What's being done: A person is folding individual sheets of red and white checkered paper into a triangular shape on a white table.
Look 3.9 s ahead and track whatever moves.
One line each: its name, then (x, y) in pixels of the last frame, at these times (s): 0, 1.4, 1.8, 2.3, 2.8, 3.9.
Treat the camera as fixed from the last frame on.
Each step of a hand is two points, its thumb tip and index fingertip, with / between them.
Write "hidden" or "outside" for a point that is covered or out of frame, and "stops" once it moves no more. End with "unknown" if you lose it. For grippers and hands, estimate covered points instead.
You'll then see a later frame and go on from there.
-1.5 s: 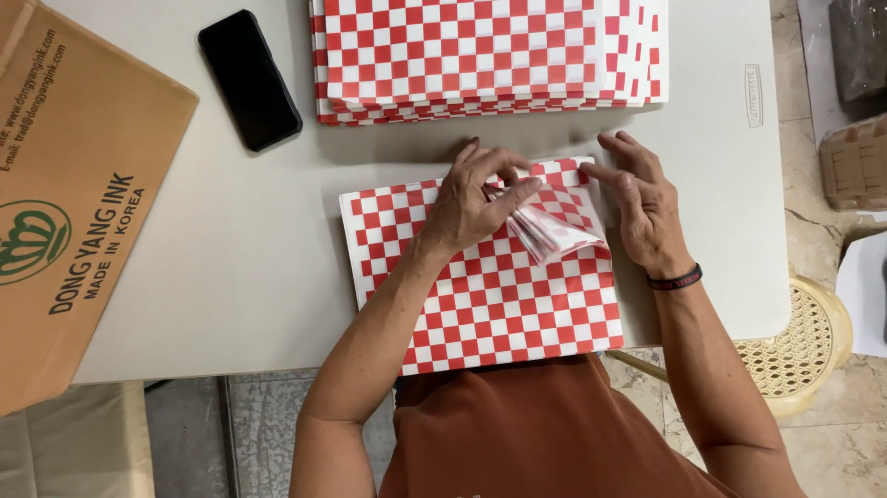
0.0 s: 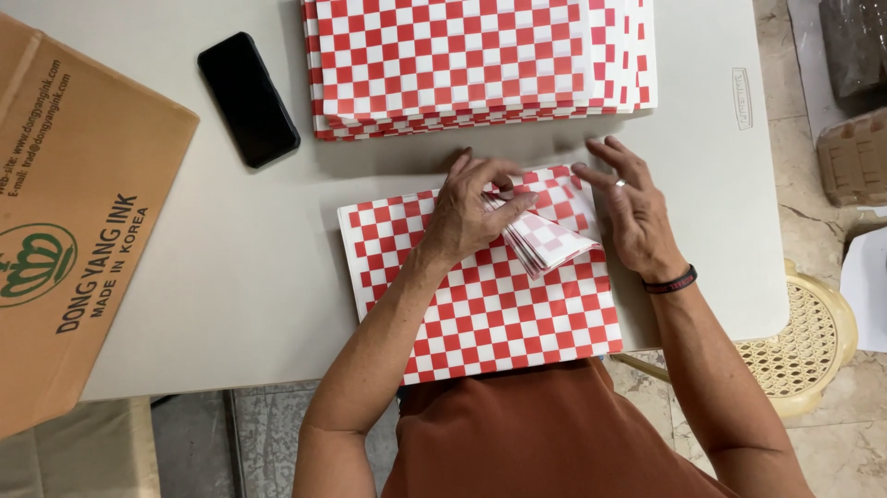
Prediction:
left hand: (534, 201)/(520, 186) (528, 188)/(508, 214) (533, 196)/(508, 206) (532, 186)/(511, 213) (533, 192)/(506, 208) (527, 184)/(504, 213)
right hand: (615, 185)/(573, 168) (610, 178)/(574, 174) (598, 192)/(558, 185) (610, 180)/(572, 173) (590, 197)/(551, 185) (620, 177)/(575, 173)

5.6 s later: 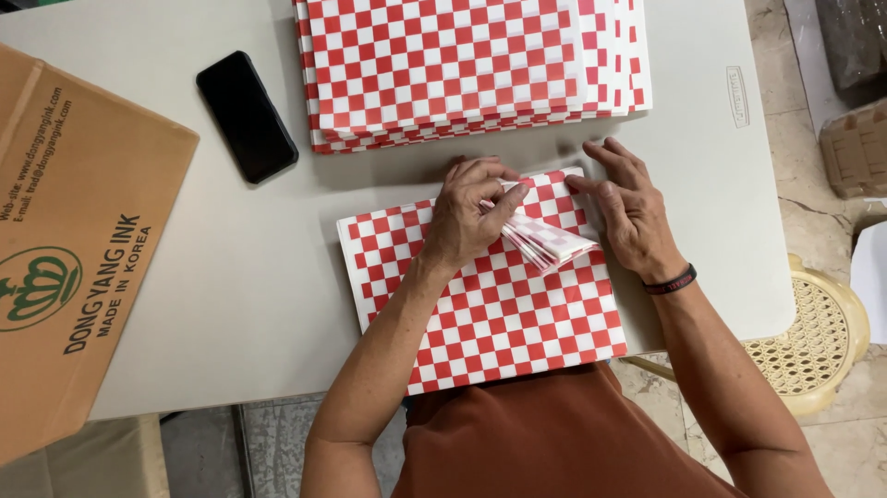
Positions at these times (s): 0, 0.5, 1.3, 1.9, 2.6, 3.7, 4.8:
left hand: (527, 190)/(504, 214) (528, 196)/(511, 185) (528, 193)/(509, 180) (528, 192)/(500, 212) (530, 190)/(503, 211) (531, 191)/(502, 214) (524, 188)/(509, 200)

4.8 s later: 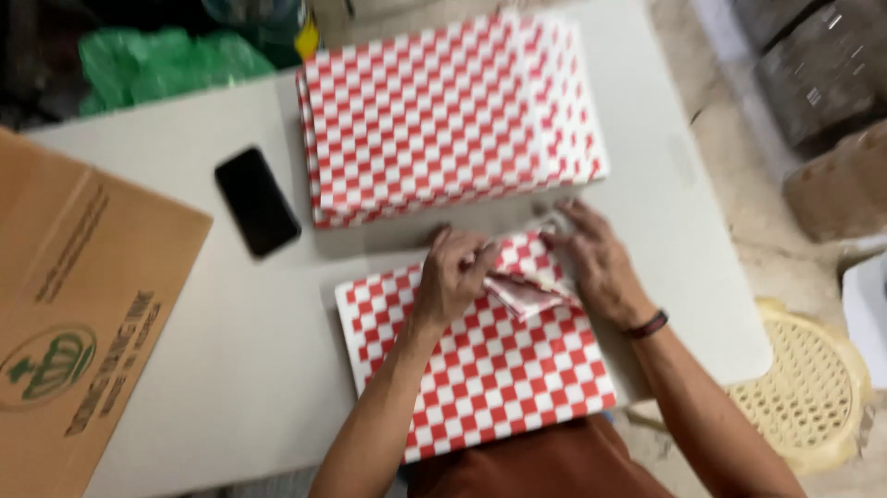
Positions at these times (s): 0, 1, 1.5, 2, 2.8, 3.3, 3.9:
left hand: (501, 250)/(489, 261) (503, 253)/(487, 279) (509, 258)/(494, 251) (512, 259)/(493, 276) (508, 259)/(494, 281) (513, 265)/(497, 268) (511, 257)/(493, 274)
right hand: (578, 239)/(546, 231) (563, 247)/(531, 237) (584, 241)/(543, 229) (552, 261)/(527, 249) (567, 249)/(539, 237) (584, 243)/(545, 225) (565, 249)/(537, 241)

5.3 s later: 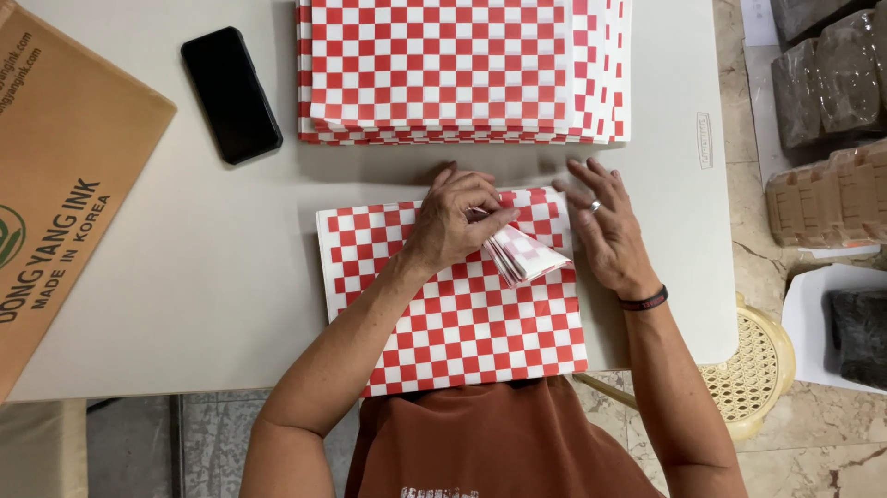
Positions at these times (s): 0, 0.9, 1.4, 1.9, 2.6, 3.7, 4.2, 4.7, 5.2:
left hand: (515, 217)/(497, 219) (504, 222)/(499, 224) (516, 216)/(494, 226) (516, 221)/(504, 218) (514, 215)/(493, 228) (517, 213)/(495, 223) (511, 202)/(491, 231) (517, 216)/(504, 196) (518, 213)/(493, 223)
right hand: (583, 210)/(554, 182) (586, 206)/(555, 188) (562, 217)/(538, 197) (584, 208)/(551, 191) (581, 207)/(550, 194) (569, 214)/(539, 199) (581, 208)/(546, 197) (593, 206)/(552, 193) (567, 215)/(537, 202)

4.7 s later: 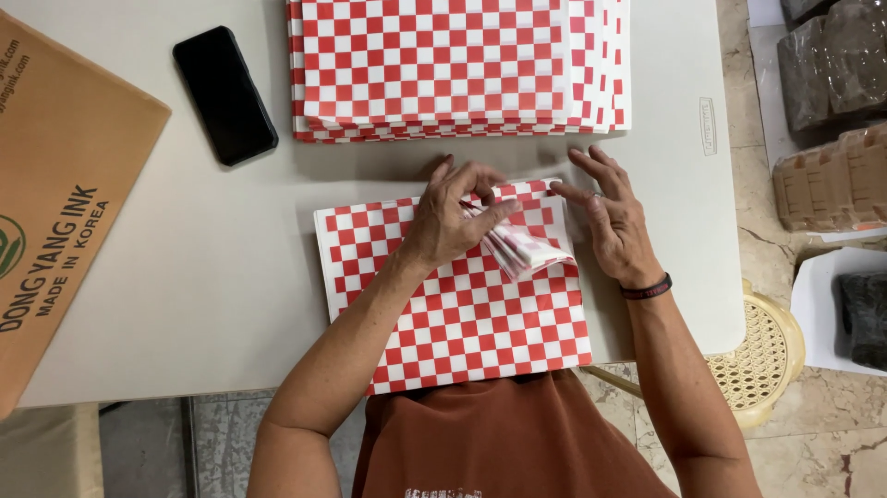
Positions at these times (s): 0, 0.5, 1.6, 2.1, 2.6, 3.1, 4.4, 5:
left hand: (516, 209)/(502, 190) (517, 207)/(492, 217) (514, 200)/(488, 217) (515, 204)/(488, 213) (515, 200)/(494, 217) (508, 191)/(490, 223) (515, 204)/(498, 188) (515, 204)/(489, 218)
right hand: (593, 197)/(551, 185) (567, 207)/(536, 194) (584, 195)/(549, 188) (575, 205)/(541, 185) (591, 196)/(551, 186) (589, 196)/(550, 188) (589, 200)/(549, 184) (570, 207)/(535, 195)

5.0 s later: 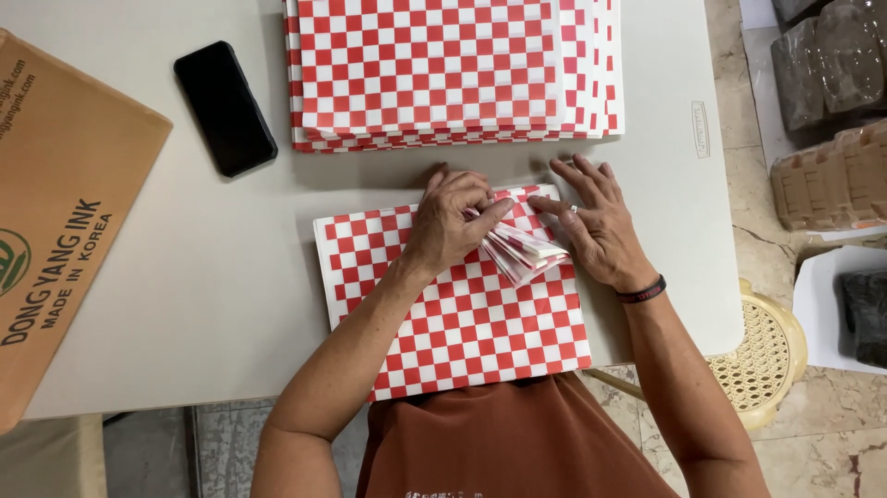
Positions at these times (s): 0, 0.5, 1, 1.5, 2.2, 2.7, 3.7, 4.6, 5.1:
left hand: (511, 209)/(485, 222) (510, 206)/(484, 222) (510, 202)/(493, 196) (511, 203)/(483, 218) (508, 200)/(487, 222) (510, 205)/(495, 193) (512, 204)/(484, 221) (494, 194)/(489, 223) (491, 232)/(513, 207)
right hand: (565, 211)/(530, 199) (577, 203)/(543, 197) (593, 201)/(550, 190) (565, 208)/(533, 198) (576, 203)/(540, 198) (592, 201)/(547, 195) (571, 206)/(536, 198) (594, 195)/(579, 181) (646, 199)/(625, 262)

